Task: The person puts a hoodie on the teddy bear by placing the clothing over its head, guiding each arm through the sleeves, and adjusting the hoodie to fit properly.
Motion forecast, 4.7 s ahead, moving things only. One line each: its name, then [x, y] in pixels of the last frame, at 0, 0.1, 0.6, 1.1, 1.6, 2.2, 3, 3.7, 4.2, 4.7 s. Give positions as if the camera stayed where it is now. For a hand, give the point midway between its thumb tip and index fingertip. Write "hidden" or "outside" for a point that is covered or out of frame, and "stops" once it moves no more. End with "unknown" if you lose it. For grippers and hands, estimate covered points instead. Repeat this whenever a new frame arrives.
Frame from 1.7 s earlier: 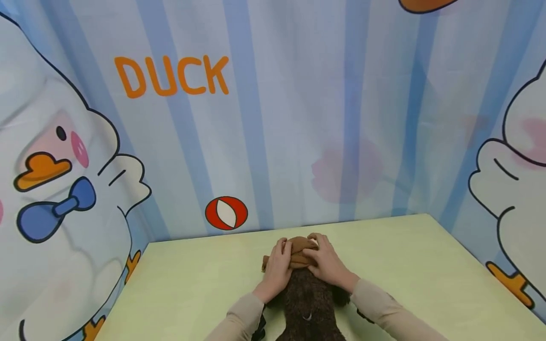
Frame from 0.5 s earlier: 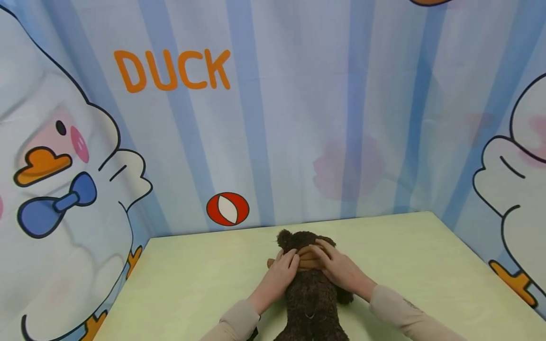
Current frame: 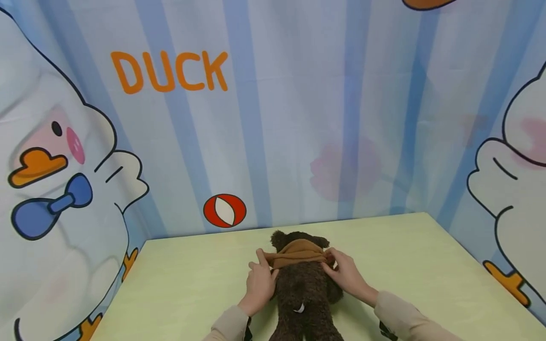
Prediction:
dark brown teddy bear: [303, 286] [303, 285] [305, 280] [302, 270] [310, 269] [308, 278] [307, 281] [305, 279] stops
small brown hoodie: [299, 253] [299, 252] [301, 245] [302, 234] [300, 235] [302, 244] [303, 247] [303, 259] stops
left hand: [271, 251] [272, 252] [278, 252] [277, 250] [283, 249] [282, 256] [290, 257] [291, 271] [279, 284] [278, 264]
right hand: [316, 255] [317, 255] [319, 246] [323, 249] [323, 256] [326, 260] [318, 253] [315, 269] [323, 278] [324, 240]

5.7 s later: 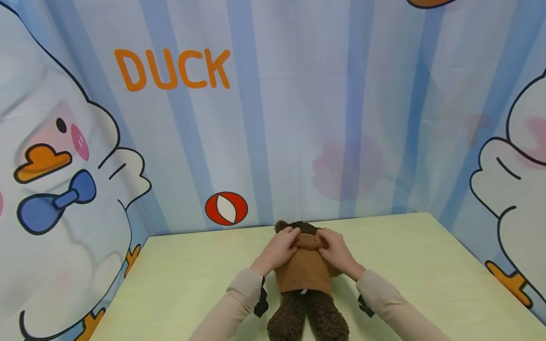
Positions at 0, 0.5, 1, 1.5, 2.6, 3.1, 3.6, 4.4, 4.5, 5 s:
dark brown teddy bear: [305, 278] [308, 277] [308, 276] [307, 276] [308, 272] [306, 266] [306, 267] [307, 271] stops
small brown hoodie: [305, 264] [308, 263] [308, 263] [307, 264] [298, 250] [302, 258] [303, 259] [304, 262] stops
left hand: [297, 237] [291, 238] [287, 239] [299, 238] [293, 252] [285, 262] [294, 261] [302, 260] stops
right hand: [316, 239] [316, 239] [320, 239] [319, 243] [309, 251] [288, 293] [333, 249] [325, 252] [325, 256] [324, 260]

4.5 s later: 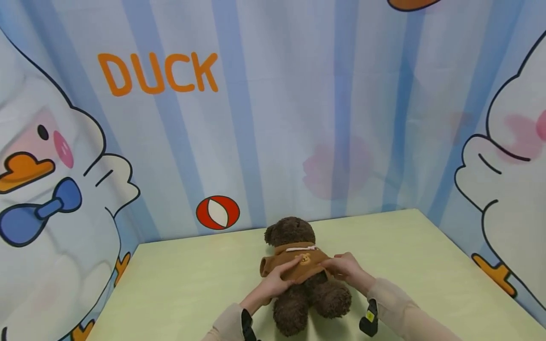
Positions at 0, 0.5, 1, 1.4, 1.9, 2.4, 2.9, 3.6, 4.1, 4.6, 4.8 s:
left hand: [297, 261] [298, 263] [301, 267] [302, 266] [309, 269] [303, 275] [305, 272] [307, 272] [306, 267] [266, 258] [274, 261]
right hand: [318, 256] [317, 260] [323, 261] [323, 257] [326, 259] [332, 248] [332, 245] [327, 244] [327, 247] [323, 246] [317, 251]

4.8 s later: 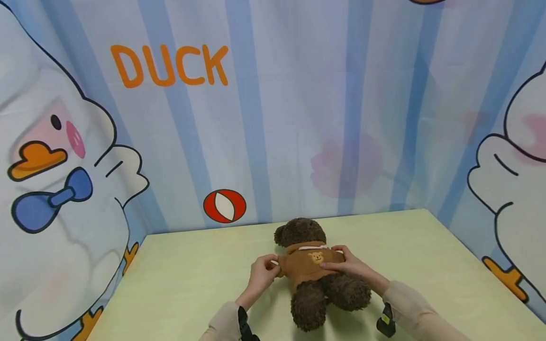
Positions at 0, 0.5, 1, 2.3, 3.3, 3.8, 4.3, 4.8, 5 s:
left hand: [280, 257] [280, 260] [279, 268] [272, 268] [268, 256] [281, 248] [273, 250] [278, 254] [279, 255]
right hand: [323, 248] [320, 252] [322, 252] [317, 255] [319, 254] [326, 246] [331, 249] [334, 254] [333, 254]

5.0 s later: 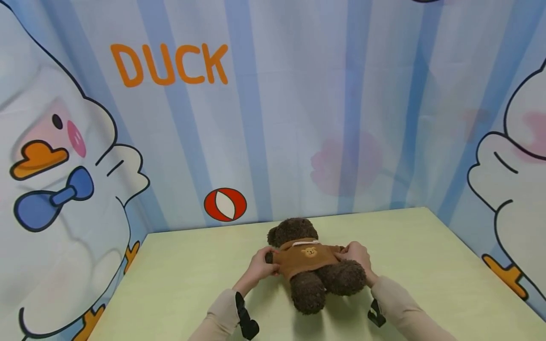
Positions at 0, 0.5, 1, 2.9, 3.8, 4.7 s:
left hand: [279, 253] [281, 255] [279, 253] [293, 265] [297, 245] [289, 249]
right hand: [333, 252] [331, 247] [329, 251] [324, 257] [312, 240] [313, 239]

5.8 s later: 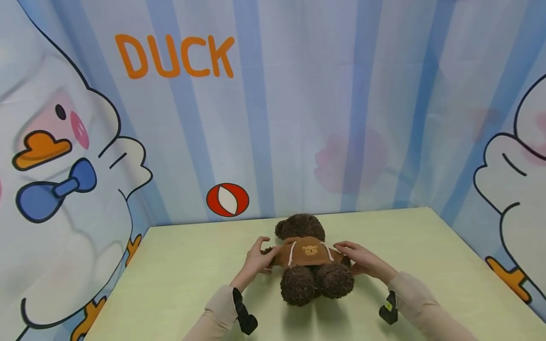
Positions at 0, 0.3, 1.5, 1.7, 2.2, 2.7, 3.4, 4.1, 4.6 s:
left hand: [275, 237] [277, 244] [278, 247] [278, 248] [281, 252] [274, 251] [273, 248] [270, 243] [275, 246]

